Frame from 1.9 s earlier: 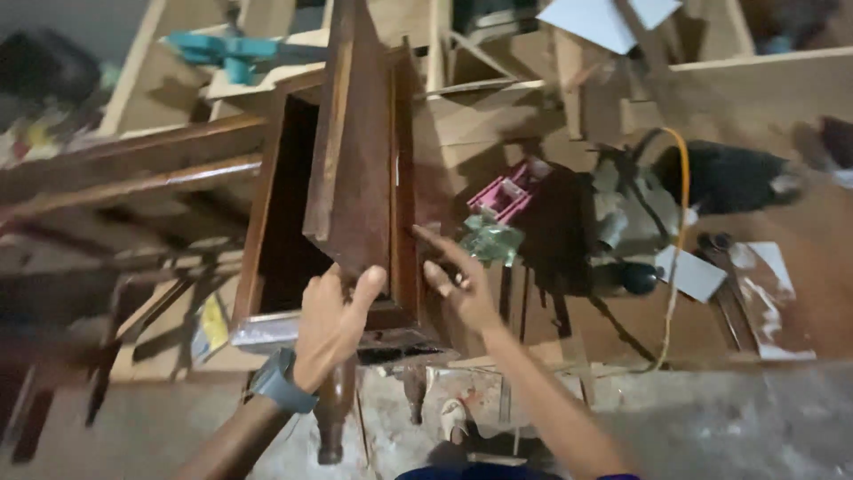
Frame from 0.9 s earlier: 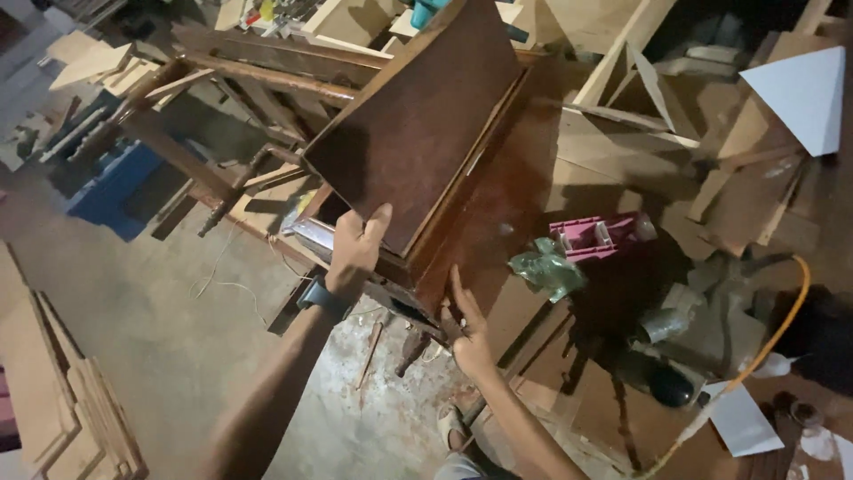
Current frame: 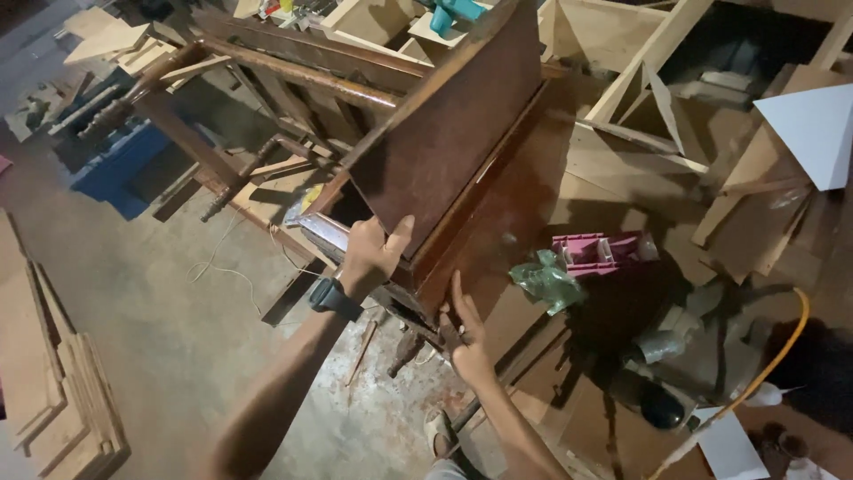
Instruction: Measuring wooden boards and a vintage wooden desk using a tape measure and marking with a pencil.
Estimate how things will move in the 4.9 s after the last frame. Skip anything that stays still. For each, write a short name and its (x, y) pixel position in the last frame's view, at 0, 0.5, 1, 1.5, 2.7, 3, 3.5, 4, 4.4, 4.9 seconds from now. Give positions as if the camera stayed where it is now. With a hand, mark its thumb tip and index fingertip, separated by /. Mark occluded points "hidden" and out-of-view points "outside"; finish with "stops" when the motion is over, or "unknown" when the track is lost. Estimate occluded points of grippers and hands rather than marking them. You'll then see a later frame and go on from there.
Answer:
dark wooden cabinet door: (450, 127) (445, 125) (450, 128) (440, 138) (477, 147) (502, 133) (509, 135) (522, 146) (525, 136) (516, 127)
left hand: (411, 223)/(402, 235) (404, 219)/(401, 234) (409, 219)/(397, 236) (404, 234)/(404, 246) (355, 216)/(392, 219) (336, 193)/(358, 201) (331, 194)/(337, 204) (329, 209)/(335, 201) (331, 220)/(338, 207) (331, 207)/(338, 197)
right hand: (444, 313)/(457, 274) (442, 313)/(456, 272) (438, 312)/(454, 269) (438, 315)/(456, 273) (445, 259)/(429, 243) (421, 238)/(420, 256) (401, 219)/(440, 212) (399, 218)/(440, 223) (400, 220)/(448, 226) (401, 216)/(429, 227)

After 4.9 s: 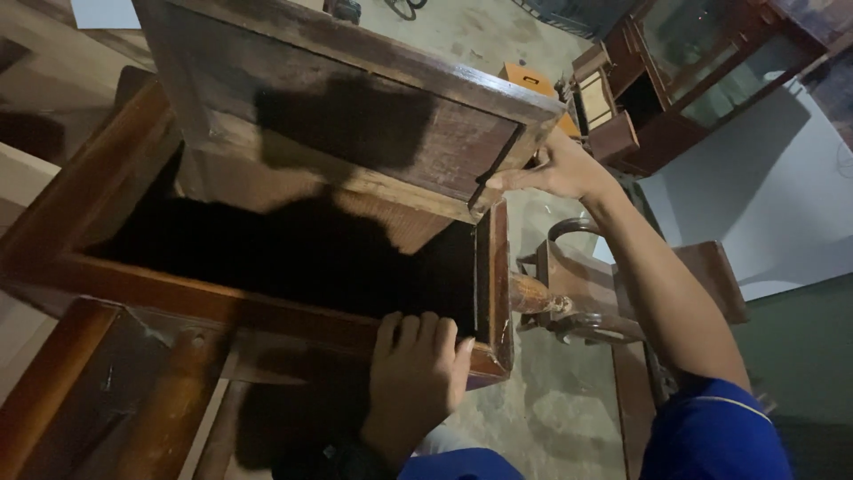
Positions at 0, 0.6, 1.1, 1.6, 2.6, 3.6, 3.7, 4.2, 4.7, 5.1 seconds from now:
dark wooden cabinet door: (340, 100) (339, 97) (343, 97) (348, 100) (349, 97) (368, 104) (365, 105) (353, 99) (362, 110) (369, 102)
left hand: (470, 336)/(445, 347) (466, 338)/(444, 342) (466, 341)/(444, 345) (466, 340)/(444, 345) (467, 272)/(487, 227) (455, 222)/(473, 219) (457, 221)/(475, 217) (461, 219)/(469, 217) (464, 209)/(477, 204) (474, 205)/(468, 209)
right hand: (493, 180)/(486, 160) (491, 182)/(489, 181) (492, 184)/(486, 166) (492, 185)/(486, 182) (493, 183)/(496, 176) (489, 181)/(492, 174) (492, 182)/(494, 174) (489, 188)/(492, 176) (492, 182)/(496, 169) (484, 186)/(496, 178)

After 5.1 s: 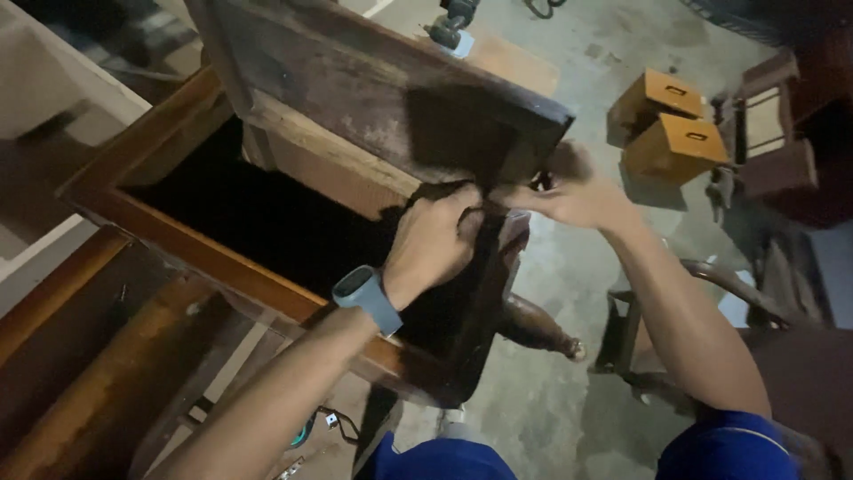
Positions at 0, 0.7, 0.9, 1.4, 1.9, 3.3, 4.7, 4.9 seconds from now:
dark wooden cabinet door: (373, 91) (413, 106) (425, 114) (459, 158) (453, 140) (388, 89) (371, 93) (371, 92)
yellow and blue striped pencil: hidden (634, 186) (621, 161) (470, 222) hidden (533, 188) hidden hidden
long thin reddish wooden strip: hidden hidden hidden hidden hidden (703, 196) (588, 112) (591, 117)
left hand: (478, 213)/(474, 216) (501, 196)/(474, 220) (499, 201)/(486, 222) (513, 205)/(485, 197) (521, 203)/(493, 191) (504, 205)/(465, 208) (510, 201)/(469, 198) (512, 204)/(471, 208)
right hand: (483, 193)/(504, 187) (691, 58)/(647, 86) (662, 50)/(662, 77) (489, 193)/(490, 195) (420, 232)/(412, 233) (822, 208)/(770, 223) (601, 67)/(610, 103) (592, 80)/(596, 110)

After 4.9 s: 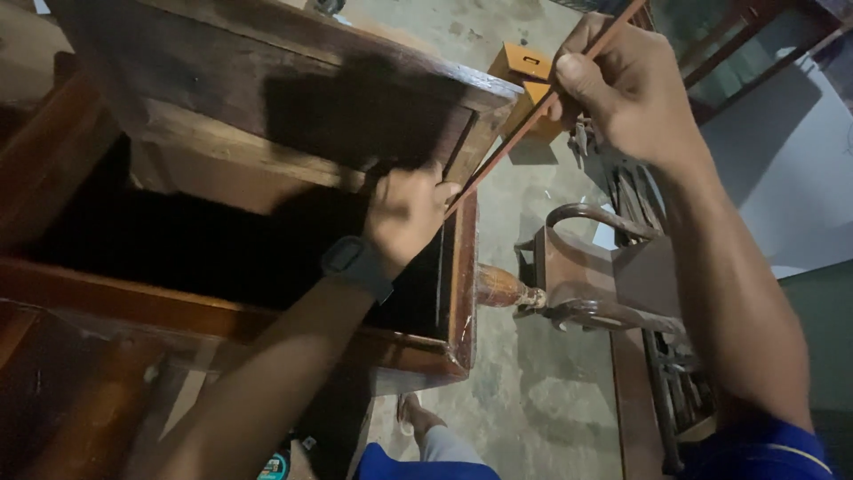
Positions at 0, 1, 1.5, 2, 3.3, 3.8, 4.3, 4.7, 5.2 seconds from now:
dark wooden cabinet door: (291, 91) (310, 90) (308, 91) (298, 92) (295, 89) (304, 91) (306, 93) (302, 89) (296, 89)
long thin reddish wooden strip: (553, 96) (569, 80) (570, 84) (598, 85) (640, 126) (601, 80) (581, 76) (577, 79) (571, 92)
left hand: (458, 185)/(420, 196) (464, 186)/(444, 188) (460, 186)/(444, 192) (449, 179)/(428, 182) (463, 185)/(433, 195) (455, 183)/(434, 186) (460, 179)/(435, 188) (458, 180)/(434, 181) (442, 203)/(439, 190)
right hand: (558, 63)/(551, 89) (579, 37)/(579, 75) (583, 39)/(576, 75) (576, 83)/(576, 125) (755, 67)/(744, 47) (642, 11)/(646, 65) (597, 36)/(609, 80) (591, 33)/(605, 82) (585, 51)/(580, 83)

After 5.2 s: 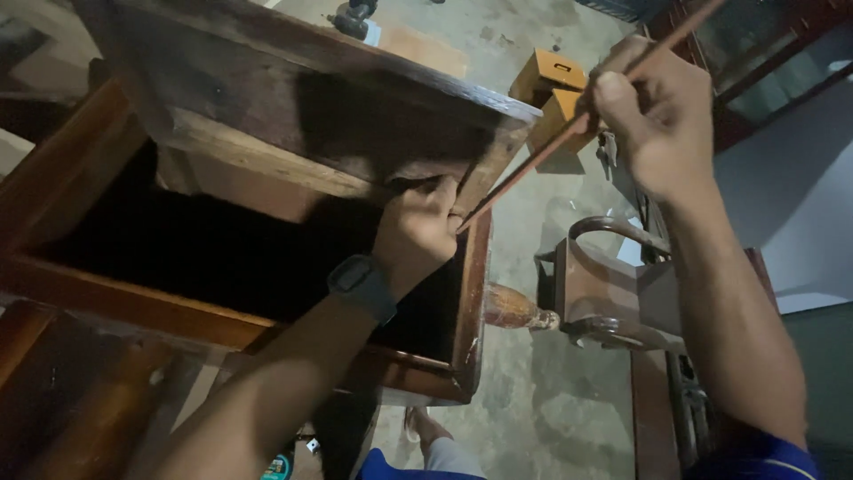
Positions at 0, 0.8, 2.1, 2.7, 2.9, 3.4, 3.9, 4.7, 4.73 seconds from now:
dark wooden cabinet door: (313, 100) (307, 102) (362, 138) (359, 104) (360, 118) (326, 124) (307, 120) (303, 102) (302, 102)
yellow and blue striped pencil: hidden hidden (462, 188) (464, 189) (587, 170) (700, 292) (674, 385) (520, 384) (518, 386)
long thin reddish wooden strip: (589, 116) (562, 91) (372, 195) (389, 81) (426, 79) (490, 81) (513, 89) (546, 96) (546, 97)
left hand: (454, 218)/(452, 206) (473, 213)/(440, 217) (433, 219)/(409, 212) (461, 210)/(438, 211) (467, 211)/(442, 217) (465, 218)/(431, 225) (460, 217)/(439, 213) (455, 210)/(447, 198) (453, 211)/(446, 198)
right hand: (606, 76)/(600, 107) (578, 101)/(585, 98) (391, 261)/(380, 250) (398, 232)/(392, 223) (469, 216)/(464, 206) (635, 278)/(650, 280) (585, 305)/(566, 301) (486, 266)/(486, 258) (484, 265)/(484, 257)

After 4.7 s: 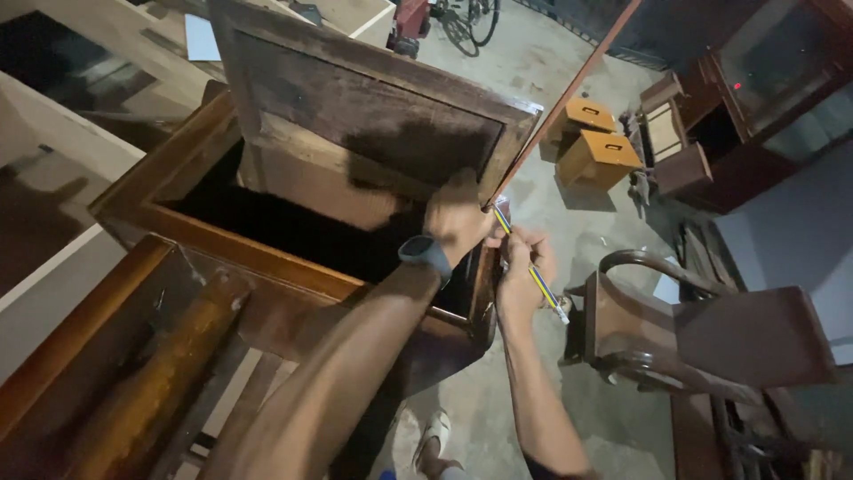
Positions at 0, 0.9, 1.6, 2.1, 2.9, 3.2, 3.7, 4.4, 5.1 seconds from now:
dark wooden cabinet door: (368, 107) (370, 108) (388, 132) (400, 124) (372, 114) (372, 117) (374, 116) (369, 116) (359, 114)
yellow and blue striped pencil: (529, 263) (518, 263) (516, 268) (505, 270) (495, 255) (495, 256) (492, 259) (494, 261) (508, 262)
long thin reddish wooden strip: (562, 101) (555, 116) (573, 109) (595, 88) (574, 107) (565, 118) (564, 119) (562, 119) (561, 112)
left hand: (484, 198)/(478, 187) (484, 206)/(476, 180) (493, 197)/(478, 191) (488, 200)/(490, 201) (487, 207)/(474, 190) stops
right hand: (510, 237)/(509, 231) (509, 235)/(506, 232) (528, 239)/(531, 237) (513, 237)/(520, 239) (511, 237)/(503, 236) (512, 239)/(506, 239) (509, 237)/(502, 239) (507, 237)/(502, 239) (517, 235)/(510, 233)

